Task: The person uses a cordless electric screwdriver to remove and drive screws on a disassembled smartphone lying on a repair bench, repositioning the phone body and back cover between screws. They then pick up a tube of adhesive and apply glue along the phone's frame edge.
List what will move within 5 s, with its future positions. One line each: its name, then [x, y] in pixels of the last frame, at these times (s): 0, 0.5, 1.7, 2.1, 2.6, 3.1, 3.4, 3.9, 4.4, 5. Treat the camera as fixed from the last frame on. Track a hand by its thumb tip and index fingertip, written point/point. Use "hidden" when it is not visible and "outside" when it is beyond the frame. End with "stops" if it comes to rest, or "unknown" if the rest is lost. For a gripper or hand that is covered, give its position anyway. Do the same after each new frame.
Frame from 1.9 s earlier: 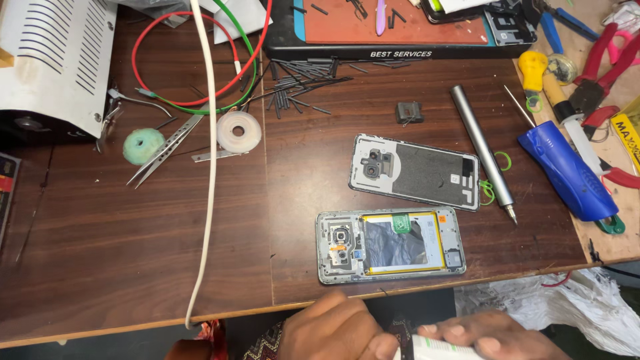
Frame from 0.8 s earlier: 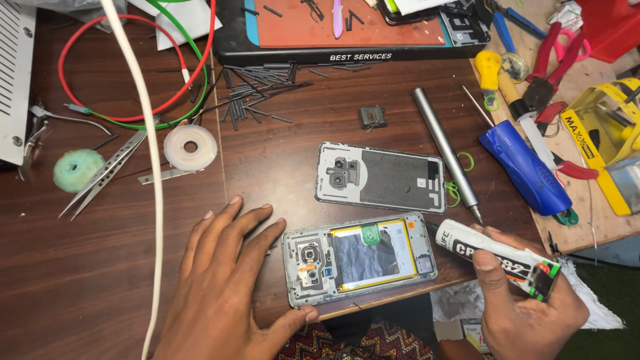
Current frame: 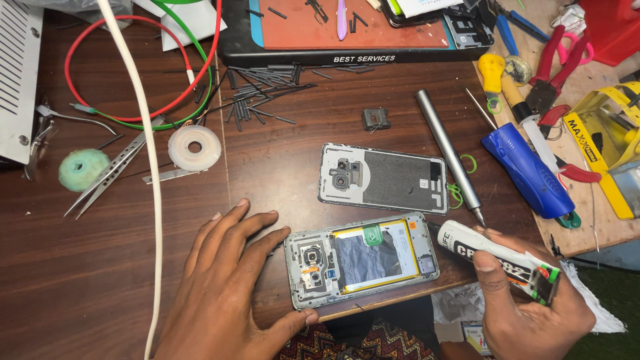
white adhesive tube with black nozzle: [495, 259] [487, 252] [452, 253] [439, 253] [416, 255] [395, 256] [379, 259] [361, 263] [338, 267] [324, 279]
left hand: [311, 320]/[280, 234] [311, 320]/[280, 235] [303, 322]/[271, 236] [299, 323]/[267, 236] [290, 324]/[262, 237] [286, 327]/[258, 238] [283, 332]/[253, 240] [280, 340]/[248, 246] [274, 345]/[242, 248] [268, 349]/[236, 253]
right hand: [481, 251]/[493, 239] [471, 244]/[486, 230] [437, 247]/[450, 231] [424, 249]/[436, 231] [401, 250]/[413, 231] [383, 251]/[391, 231] [369, 255]/[376, 233] [348, 260]/[355, 237] [325, 265]/[331, 242] [311, 278]/[317, 255]

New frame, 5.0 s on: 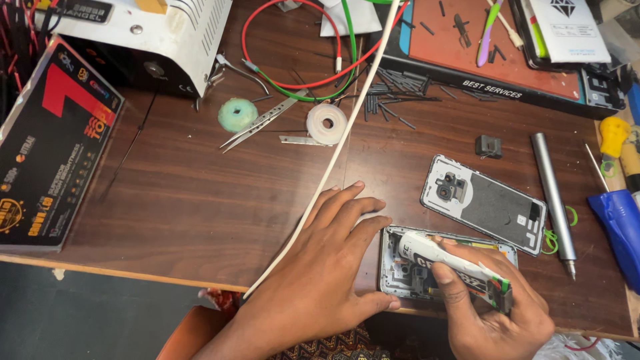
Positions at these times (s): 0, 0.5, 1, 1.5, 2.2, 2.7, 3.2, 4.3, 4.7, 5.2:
white adhesive tube with black nozzle: [453, 267] [453, 289] [455, 307] [457, 321] [471, 329] [487, 333] [511, 337] [574, 348] [593, 351] [617, 357]
left hand: [389, 309]/[381, 219] [390, 311]/[382, 223] [386, 308]/[381, 223] [383, 303]/[381, 222] [378, 303]/[388, 223] [384, 302]/[394, 221] [388, 300]/[396, 223] [402, 295]/[413, 219] stops
right hand: [439, 263]/[451, 244] [440, 284]/[449, 264] [440, 303]/[448, 285] [445, 319]/[450, 302] [458, 324]/[464, 305] [474, 326]/[484, 309] [499, 330]/[508, 316] [563, 336]/[571, 331] [580, 341]/[588, 334] [607, 347]/[614, 338]

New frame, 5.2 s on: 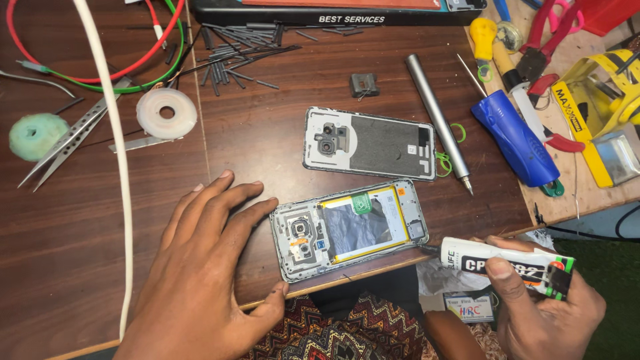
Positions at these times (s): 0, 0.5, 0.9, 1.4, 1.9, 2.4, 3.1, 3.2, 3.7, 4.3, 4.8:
white adhesive tube with black nozzle: [504, 265] [512, 261] [516, 255] [514, 239] [506, 217] [501, 197] [573, 193] [572, 198] [504, 225] [510, 213] [504, 217]
small white tube cap: hidden hidden hidden hidden hidden hidden [249, 220] [249, 218] [417, 243] [315, 231] [305, 229]
left hand: [280, 287]/[267, 200] [287, 293]/[273, 201] [299, 285]/[274, 201] [296, 285]/[276, 200] [298, 283]/[277, 197] [296, 281]/[276, 196] [239, 235]/[235, 200] [235, 234]/[234, 209] [387, 258]/[386, 240] [313, 246]/[301, 244] [298, 244]/[301, 216]
right hand: [494, 259]/[501, 247] [503, 253]/[507, 246] [507, 247]/[510, 240] [506, 235]/[510, 224] [498, 214]/[503, 205] [493, 191]/[497, 182] [589, 197]/[570, 180] [598, 201]/[569, 187] [540, 224]/[504, 199] [511, 209]/[512, 197] [492, 213]/[500, 198]

